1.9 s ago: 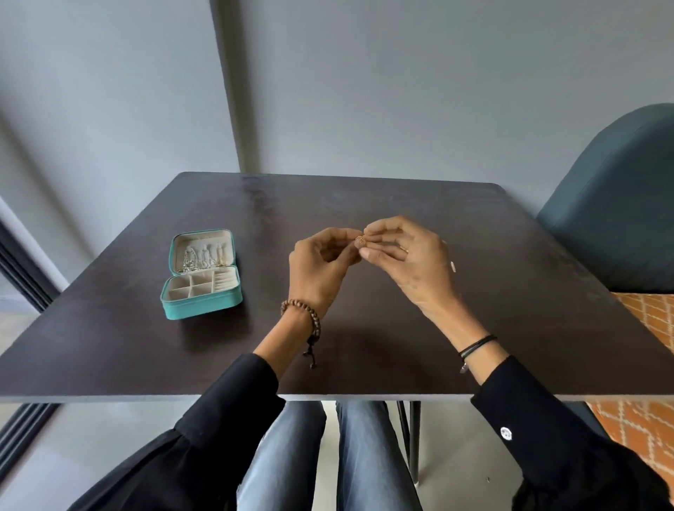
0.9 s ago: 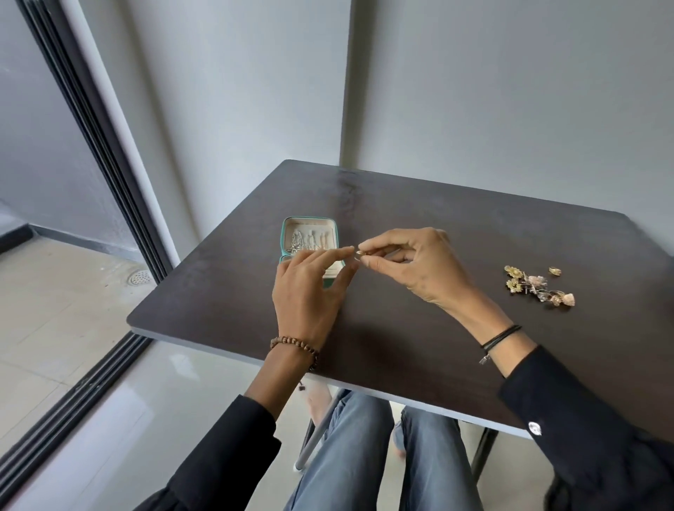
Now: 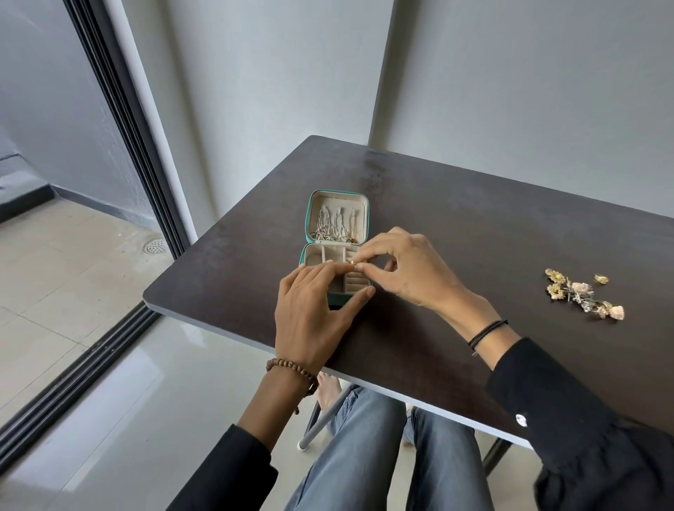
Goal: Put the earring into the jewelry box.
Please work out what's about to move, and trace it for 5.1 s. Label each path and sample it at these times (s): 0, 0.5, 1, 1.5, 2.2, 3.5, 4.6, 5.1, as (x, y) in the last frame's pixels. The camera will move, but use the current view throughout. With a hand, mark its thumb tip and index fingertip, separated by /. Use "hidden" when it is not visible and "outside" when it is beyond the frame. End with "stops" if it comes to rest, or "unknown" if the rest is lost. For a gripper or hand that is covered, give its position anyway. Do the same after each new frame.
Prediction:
small gold ring: hidden hidden hidden hidden hidden (581, 281) (439, 247) (404, 239)
pink and gold earring: (612, 312) (612, 312) (612, 312) (610, 313) (608, 314) hidden (603, 324) (603, 324)
left hand: (371, 289)/(352, 269) (372, 288)/(349, 267) (406, 270)/(381, 245) (535, 291)/(524, 261) (579, 313)/(566, 277) (584, 279)/(579, 275) (439, 258)/(440, 250) (401, 246)/(401, 241)
right hand: (360, 267)/(353, 261) (365, 266)/(358, 259) (408, 253)/(403, 250) (535, 279)/(533, 270) (593, 317)/(605, 289) (593, 283)/(595, 274) (443, 264)/(461, 234) (408, 248)/(406, 231)

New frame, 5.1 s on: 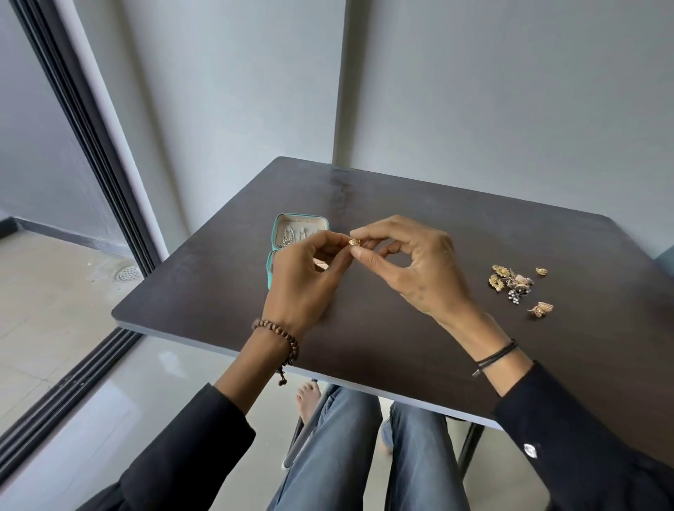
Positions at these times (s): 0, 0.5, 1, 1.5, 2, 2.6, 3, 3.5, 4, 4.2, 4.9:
small gold ring: (355, 242) (326, 250) (320, 269) (316, 275) (315, 275) (319, 267) stops
small gold ring: (541, 272) (541, 272) (541, 272) (541, 272) (541, 272) (541, 272) (541, 272) (541, 272) (541, 272) (542, 270) (544, 253)
left hand: (352, 248)/(353, 245) (293, 257)/(292, 239) (290, 283)/(274, 250) (289, 281)/(275, 253) (291, 281)/(277, 256) (303, 270)/(295, 248) (362, 245)/(357, 227) (487, 271)/(486, 255) (511, 279)/(507, 267) (510, 279)/(510, 263) (505, 260)/(523, 248)
right hand: (357, 250)/(355, 235) (332, 258)/(329, 244) (325, 274)/(320, 266) (320, 278)/(314, 268) (322, 281)/(314, 274) (329, 270)/(324, 261) (374, 259)/(372, 252) (497, 270)/(493, 264) (547, 281)/(547, 270) (540, 274)/(541, 270) (541, 254)/(543, 254)

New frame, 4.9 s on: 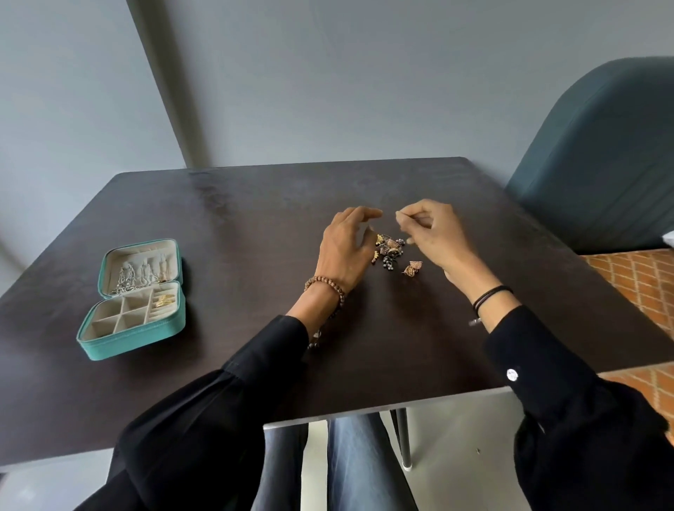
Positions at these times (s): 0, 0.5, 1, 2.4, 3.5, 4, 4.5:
small gold ring: (399, 215) (315, 229) (218, 248) (167, 313) (177, 316) (172, 316) (167, 316)
left hand: (366, 232)/(379, 216) (308, 235)/(312, 224) (212, 259)/(206, 241) (122, 336)/(118, 317) (122, 334)/(115, 317) (148, 304)/(140, 284) (278, 282)/(281, 263)
right hand: (398, 216)/(399, 216) (316, 235)/(316, 231) (226, 272)/(227, 248) (167, 321)/(159, 313) (170, 323)/(167, 324) (170, 304)/(174, 303) (296, 274)/(294, 272)

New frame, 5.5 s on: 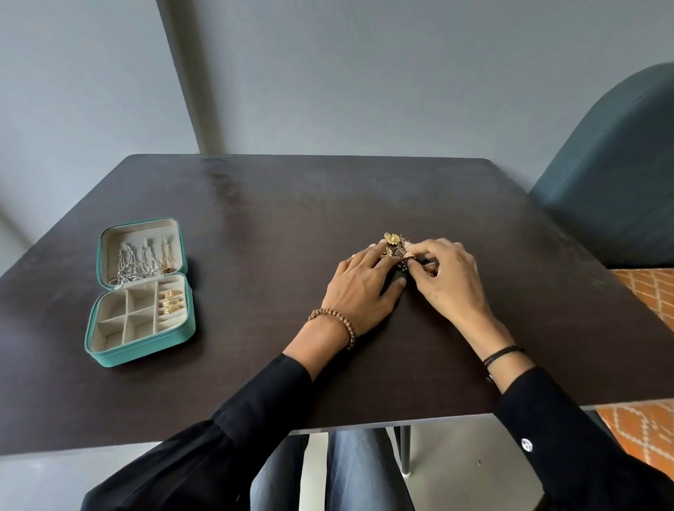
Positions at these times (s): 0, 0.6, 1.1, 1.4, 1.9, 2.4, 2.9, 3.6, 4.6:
small gold ring: hidden (407, 249) (402, 246) (399, 244) (388, 242) (384, 249) (388, 256) (373, 269) (305, 272)
silver dangling earring: (403, 264) (405, 261) (400, 269) (393, 268) (399, 265) (406, 254) (410, 247) (399, 264) hidden
left hand: (404, 275)/(400, 250) (385, 261)/(392, 247) (404, 245)/(400, 239) (389, 244)/(395, 244) (376, 242)/(385, 242) (384, 252)/(385, 257) (392, 268)/(393, 267) (379, 278)/(371, 283) (305, 271)/(306, 257)
right hand: (413, 263)/(406, 253) (413, 247)/(409, 240) (404, 244)/(410, 242) (412, 245)/(402, 241) (391, 259)/(397, 244) (407, 250)/(406, 248) (408, 241)/(405, 240) (407, 258)/(401, 253) (319, 273)/(316, 254)

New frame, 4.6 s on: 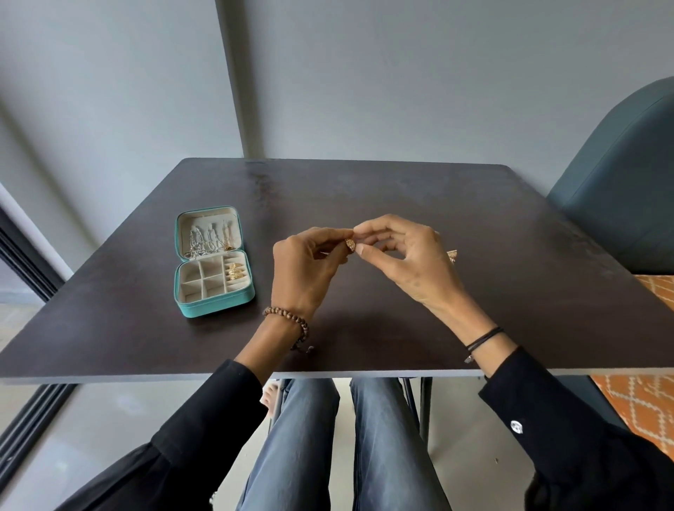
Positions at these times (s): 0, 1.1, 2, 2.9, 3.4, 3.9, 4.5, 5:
small gold ring: (351, 244) (304, 233) (239, 275) (236, 285) stops
pink and gold earring: (449, 259) (449, 259) (449, 259) (449, 259) (449, 259) (449, 259) (447, 262) (418, 250)
left hand: (350, 245)/(350, 234) (303, 240)/(292, 218) (196, 286)/(200, 275) (193, 284)/(195, 274) (227, 258)/(234, 249) (347, 253)/(355, 246) (413, 265)/(422, 262) (419, 250)/(417, 249)
right hand: (361, 247)/(358, 232) (308, 240)/(311, 222) (240, 276)/(237, 270) (244, 281)/(232, 280) (254, 260)/(245, 250) (375, 251)/(371, 242) (452, 266)/(438, 258) (417, 255)/(419, 246)

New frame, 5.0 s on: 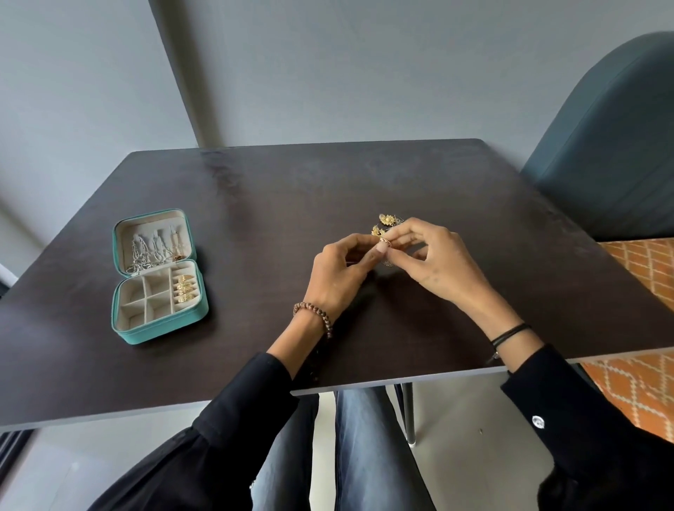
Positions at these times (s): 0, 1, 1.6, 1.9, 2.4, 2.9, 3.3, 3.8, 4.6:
pink and gold earring: (383, 245) (348, 232) (350, 229) (355, 232) (347, 229) (334, 227) (318, 223) (286, 214) (290, 214)
pink and gold earring: (402, 228) (402, 226) (407, 222) (396, 225) (359, 224) (351, 229) (335, 221) (302, 208) (300, 215)
left hand: (384, 246)/(384, 243) (348, 224)/(347, 221) (348, 221)/(348, 219) (358, 226)/(355, 223) (348, 224)/(347, 218) (332, 219)/(334, 215) (318, 219)/(318, 212) (285, 202)/(283, 201) (278, 203)/(279, 204)
right hand: (383, 251)/(386, 240) (400, 227)/(404, 227) (418, 222)/(411, 217) (396, 220)/(395, 217) (353, 222)/(351, 216) (348, 209)/(343, 213) (334, 215)/(331, 211) (296, 209)/(298, 202) (310, 201)/(306, 205)

